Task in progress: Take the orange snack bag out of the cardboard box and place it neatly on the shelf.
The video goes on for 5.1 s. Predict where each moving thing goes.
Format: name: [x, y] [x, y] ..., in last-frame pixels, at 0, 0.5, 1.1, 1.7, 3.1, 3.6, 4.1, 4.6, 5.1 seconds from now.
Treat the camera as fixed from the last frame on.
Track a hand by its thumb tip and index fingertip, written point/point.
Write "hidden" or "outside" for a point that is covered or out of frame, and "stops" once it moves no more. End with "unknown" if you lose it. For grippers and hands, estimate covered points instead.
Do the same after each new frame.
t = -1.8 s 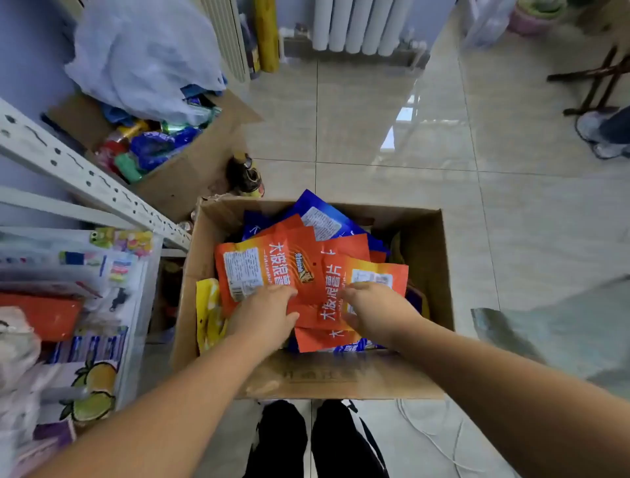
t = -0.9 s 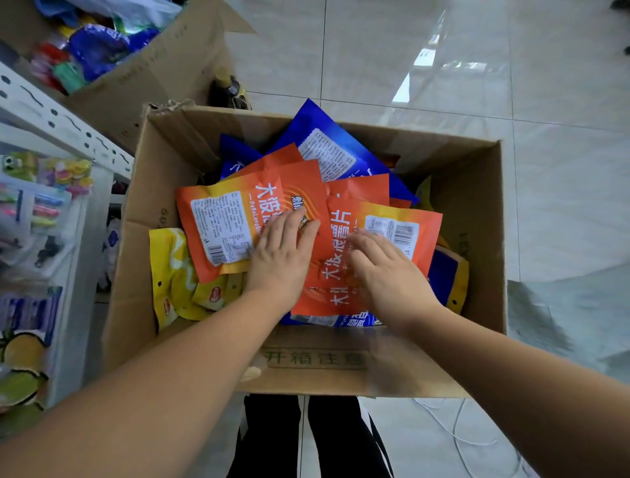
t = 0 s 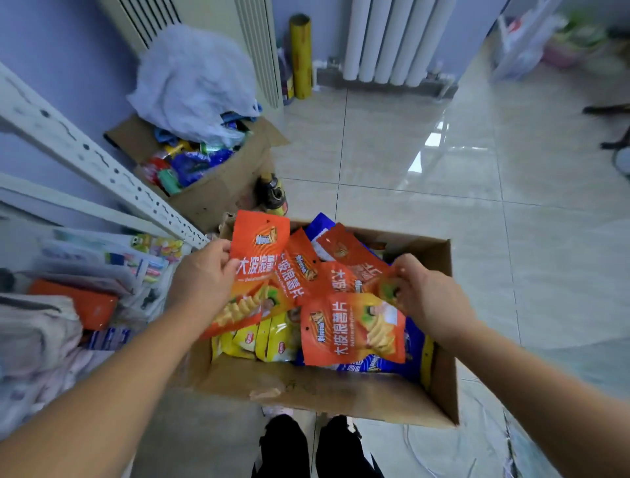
orange chip bag: [250, 273] [157, 266] outside hidden hidden hidden hidden hidden hidden
orange chip bag: [358, 261] [339, 208] hidden hidden hidden hidden hidden hidden hidden
left hand: [237, 256]/[233, 249] outside unknown
right hand: [396, 281]/[397, 272] [386, 204]/[365, 222] unknown

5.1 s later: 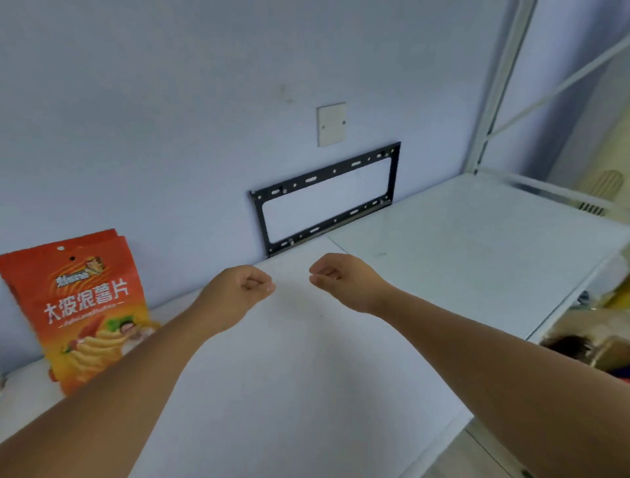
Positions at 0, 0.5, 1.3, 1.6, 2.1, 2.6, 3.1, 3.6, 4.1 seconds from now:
left hand: [274, 286]/[271, 285] [579, 307]/[573, 302] outside outside outside outside outside outside outside
right hand: [312, 276]/[311, 273] [615, 327]/[607, 327] outside outside outside outside outside outside outside

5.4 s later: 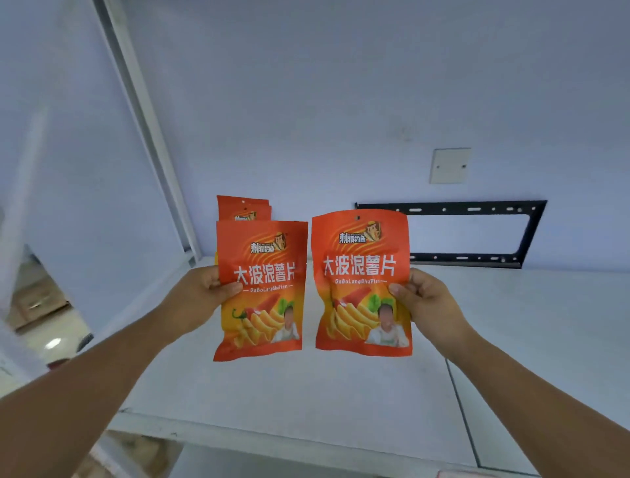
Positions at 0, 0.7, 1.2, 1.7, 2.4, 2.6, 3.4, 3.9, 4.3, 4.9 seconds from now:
orange chip bag: [261, 288] [224, 256] [227, 242] [222, 212] [222, 212] [222, 212] [222, 212] hidden hidden hidden
orange chip bag: [361, 283] [300, 265] [277, 263] [241, 261] [227, 259] [225, 264] [239, 263] [239, 263] hidden hidden
left hand: [248, 283]/[252, 274] [216, 258]/[219, 254] [224, 238]/[224, 237] [204, 229]/[203, 236] [194, 222]/[195, 231] [191, 218]/[192, 226] [254, 235]/[256, 235] [412, 307]/[412, 306] outside outside
right hand: [393, 284]/[381, 281] [325, 267]/[318, 264] [301, 267]/[297, 265] [264, 265]/[260, 262] [251, 258]/[251, 258] [249, 256]/[252, 256] [290, 254]/[296, 255] [449, 335]/[446, 338] outside unknown

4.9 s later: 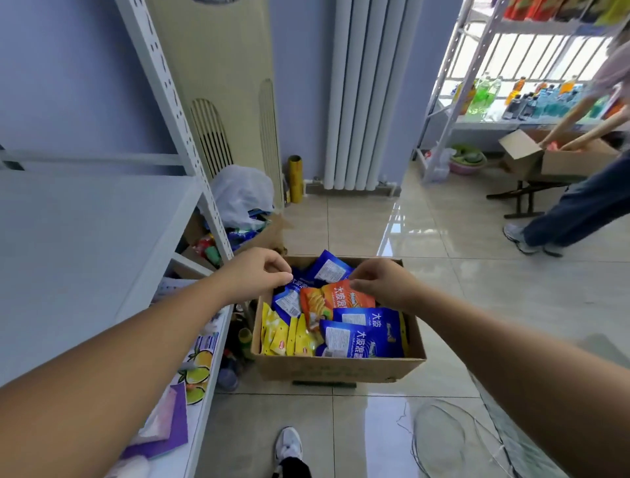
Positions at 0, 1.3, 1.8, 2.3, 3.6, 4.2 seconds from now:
orange chip bag: [333, 300] [333, 300] [343, 299] [330, 306] [80, 211] hidden
orange chip bag: hidden [369, 289] [368, 294] [362, 293] [217, 159] outside
left hand: [293, 276]/[292, 275] [345, 280]/[343, 273] [344, 291]/[342, 276] [338, 292]/[335, 290] [11, 185]/outside unknown
right hand: [349, 282]/[348, 280] [379, 299]/[382, 297] [370, 292]/[374, 292] [366, 289]/[367, 290] [190, 108]/[193, 114] unknown

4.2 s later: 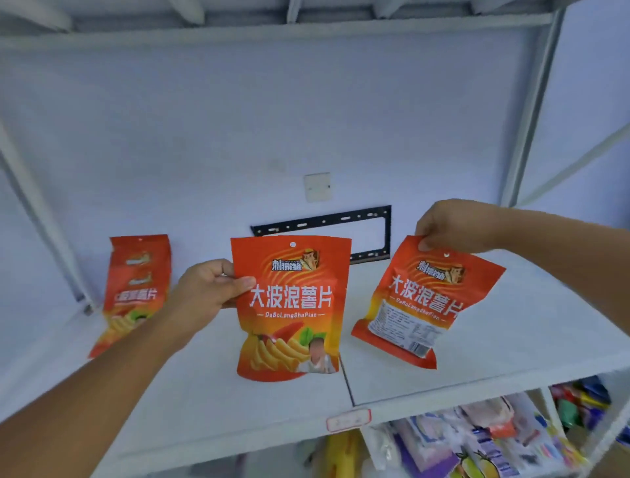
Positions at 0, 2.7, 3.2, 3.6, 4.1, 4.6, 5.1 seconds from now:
orange chip bag: [290, 307] [117, 335] [105, 357] [109, 334] [109, 356] [109, 356] hidden
orange chip bag: [425, 300] [113, 287] [113, 287] [113, 287] [113, 287] [113, 287] hidden
left hand: [262, 278]/[249, 282] [85, 306]/[84, 310] [82, 301]/[85, 300] [93, 278]/[93, 280] [98, 287]/[96, 287] [157, 282]/[158, 275] [344, 315]/[347, 309]
right hand: [420, 246]/[421, 252] [139, 257]/[139, 262] [147, 258]/[144, 264] [167, 258]/[163, 264] [179, 265]/[177, 271] [231, 271]/[227, 275] [419, 342]/[417, 343]

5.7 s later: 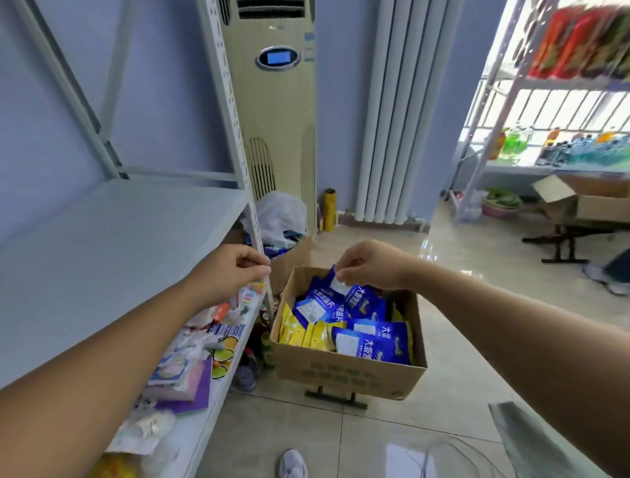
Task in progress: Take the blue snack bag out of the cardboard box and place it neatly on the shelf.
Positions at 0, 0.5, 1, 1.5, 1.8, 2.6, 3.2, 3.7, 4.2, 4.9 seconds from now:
blue chip bag: [349, 291] [349, 291] [349, 291] [349, 291] [349, 291] [344, 289] [345, 275] [336, 239] [293, 165] outside
blue chip bag: [379, 329] [379, 329] [379, 329] [379, 329] [379, 329] [374, 328] [373, 318] [396, 259] [358, 159] [135, 170]
left hand: [269, 270]/[270, 264] [294, 248]/[295, 246] [339, 246]/[340, 245] [363, 260]/[364, 257] [368, 274]/[371, 269] [356, 290]/[354, 291] [343, 269]/[343, 270] [332, 228]/[329, 230] [283, 150]/[279, 152] outside
right hand: [338, 273]/[337, 276] [350, 245]/[350, 248] [386, 259]/[386, 262] [395, 280]/[396, 285] [393, 301]/[397, 307] [396, 319]/[399, 318] [390, 305]/[394, 304] [396, 243]/[393, 249] [351, 140]/[351, 143] [97, 115]/[102, 119]

